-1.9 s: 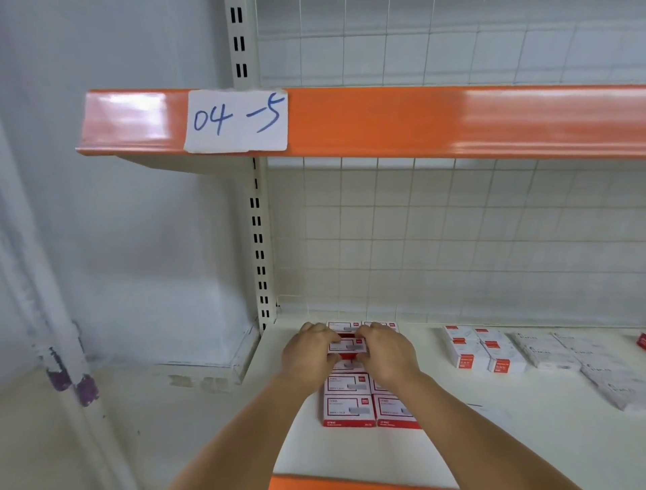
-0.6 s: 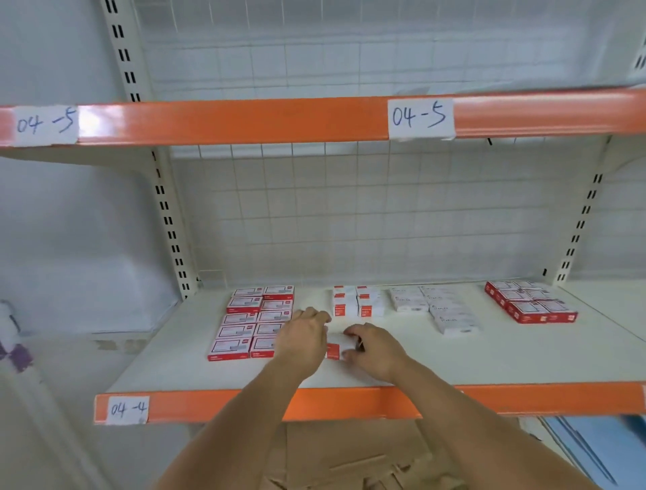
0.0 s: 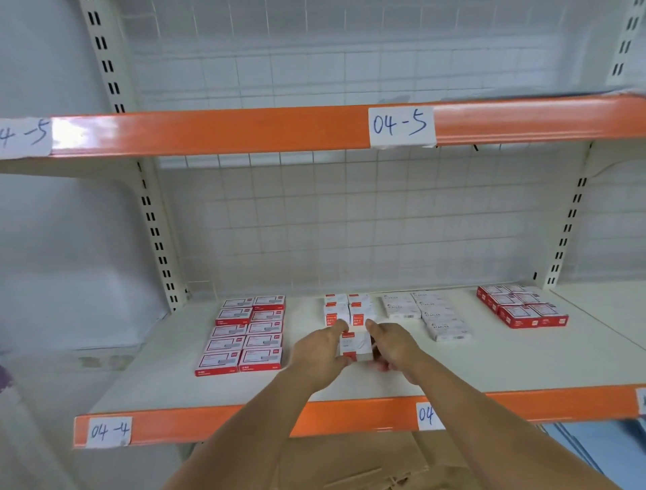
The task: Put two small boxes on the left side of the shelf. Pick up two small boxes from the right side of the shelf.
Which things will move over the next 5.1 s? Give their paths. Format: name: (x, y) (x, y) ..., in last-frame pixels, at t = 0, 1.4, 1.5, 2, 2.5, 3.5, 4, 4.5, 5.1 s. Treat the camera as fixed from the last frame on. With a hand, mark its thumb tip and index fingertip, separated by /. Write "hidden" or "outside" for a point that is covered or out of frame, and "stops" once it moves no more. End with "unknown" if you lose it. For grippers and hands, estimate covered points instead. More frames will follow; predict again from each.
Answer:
small white box with orange patch: (355, 343) (337, 327) stops
left hand: (352, 354)/(347, 325) (412, 333)/(406, 322) (435, 336)/(427, 327) outside outside outside outside outside outside
right hand: (367, 320)/(364, 343) (433, 332)/(441, 325) (463, 338)/(472, 327) outside outside outside outside outside outside

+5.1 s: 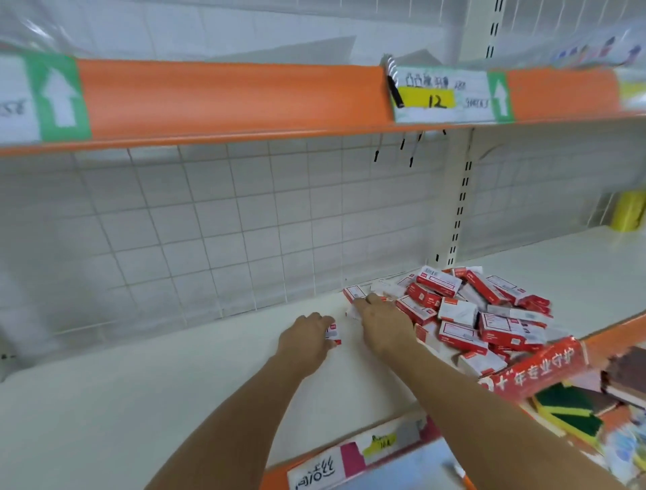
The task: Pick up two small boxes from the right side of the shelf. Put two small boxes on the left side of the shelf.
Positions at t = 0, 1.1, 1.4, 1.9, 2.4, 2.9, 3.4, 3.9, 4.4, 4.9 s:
flat red and white staple box: (331, 332) outside hidden hidden hidden hidden hidden outside outside outside
flat white staple box: (355, 310) outside outside hidden hidden hidden outside outside stops
left hand: (337, 335)/(334, 320) outside unknown
right hand: (371, 319)/(357, 296) outside outside unknown

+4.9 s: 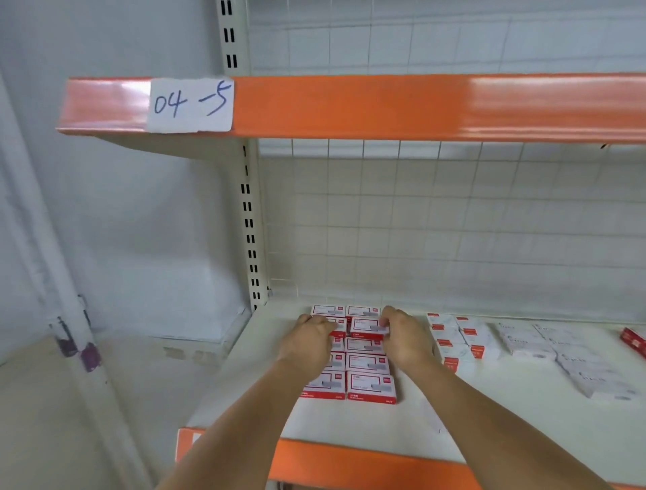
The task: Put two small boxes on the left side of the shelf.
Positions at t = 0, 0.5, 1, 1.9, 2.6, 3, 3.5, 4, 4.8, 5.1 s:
flat white staple box: (432, 416) (432, 416) (449, 413) (572, 401) (572, 384) (574, 384) (580, 381) (588, 382) stops
left hand: (329, 328)/(337, 313) (345, 330)/(345, 313) (431, 378)/(425, 356) (564, 410)/(555, 375) (552, 379)/(539, 371) (545, 367)/(541, 346) (531, 385)/(547, 355) (568, 379)/(546, 345) outside outside
right hand: (386, 332)/(380, 320) (408, 332)/(399, 325) (459, 430)/(448, 388) (579, 409)/(564, 378) (626, 396)/(583, 370) (625, 396)/(580, 372) (627, 395)/(586, 369) (620, 390)/(585, 371) outside outside

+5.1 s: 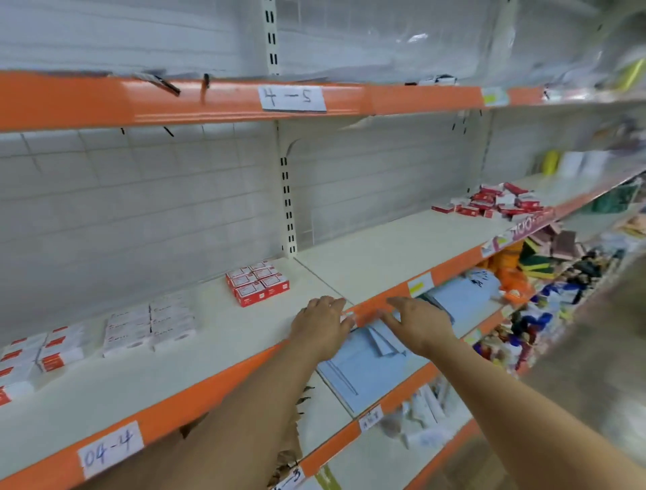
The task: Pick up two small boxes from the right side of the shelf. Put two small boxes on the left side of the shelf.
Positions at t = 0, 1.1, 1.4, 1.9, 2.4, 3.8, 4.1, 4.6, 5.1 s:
flat red and white staple box: (442, 208) (442, 208) (442, 208) (442, 208) (444, 207) (441, 233) (426, 246) (398, 316) (347, 483)
small thick red box with white top: (467, 210) (467, 210) (467, 210) (467, 210) (467, 209) (459, 225) (445, 235) (421, 285) (377, 399)
left hand: (352, 314)/(343, 298) (497, 238)/(487, 233) (477, 228)/(467, 224) (463, 216)/(454, 209) (454, 215)/(446, 206) (444, 233)/(436, 222) (434, 248)/(421, 238) (418, 326)/(391, 313) outside
right hand: (378, 307)/(385, 294) (519, 239)/(522, 235) (504, 221)/(506, 218) (476, 209)/(474, 207) (474, 211)/(467, 207) (464, 224)/(455, 220) (448, 233)/(436, 229) (426, 289)/(409, 285) (380, 403)/(348, 395)

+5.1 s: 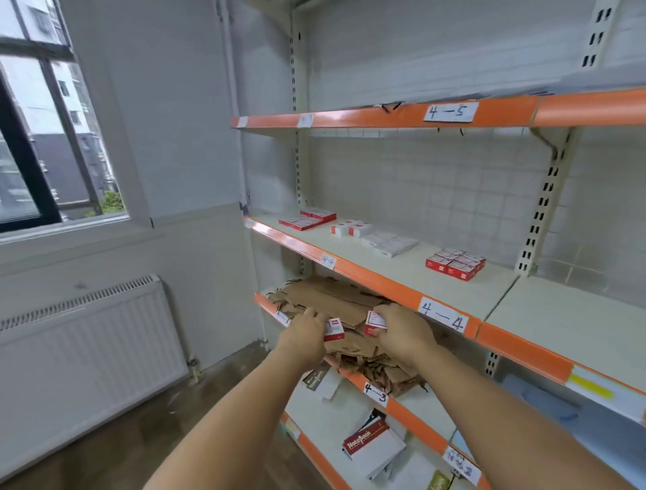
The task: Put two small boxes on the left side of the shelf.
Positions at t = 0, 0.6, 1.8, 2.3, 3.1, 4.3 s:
flat red and white staple box: (333, 329) (289, 276) (278, 225) (290, 216) (305, 215) (303, 215)
small thick red box with white top: (374, 323) (322, 265) (302, 230) (300, 227) (300, 227) (310, 228)
left hand: (316, 340)/(324, 317) (280, 283)/(286, 267) (268, 226)/(277, 213) (278, 214)/(289, 207) (297, 213)/(305, 210) (315, 223)/(323, 224)
right hand: (374, 327)/(370, 309) (321, 270)/(322, 255) (303, 233)/(310, 227) (290, 215)/(298, 208) (305, 213)/(308, 213) (319, 238)/(328, 229)

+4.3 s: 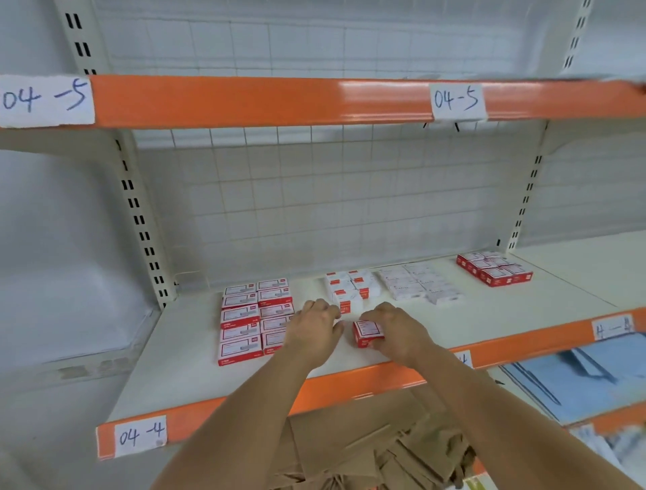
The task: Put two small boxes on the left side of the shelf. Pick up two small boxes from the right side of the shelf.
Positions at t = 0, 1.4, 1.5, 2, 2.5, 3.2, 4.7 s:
small thick red box with white top: (367, 331) (539, 284) (539, 283) (536, 280) (559, 280) (559, 280) hidden
left hand: (342, 315)/(338, 308) (522, 290)/(511, 278) (519, 288)/(509, 277) (507, 287)/(499, 274) (536, 277)/(519, 267) outside outside
right hand: (369, 338)/(357, 312) (523, 297)/(513, 279) (522, 294)/(515, 276) (517, 286)/(520, 276) (557, 287)/(548, 270) outside outside

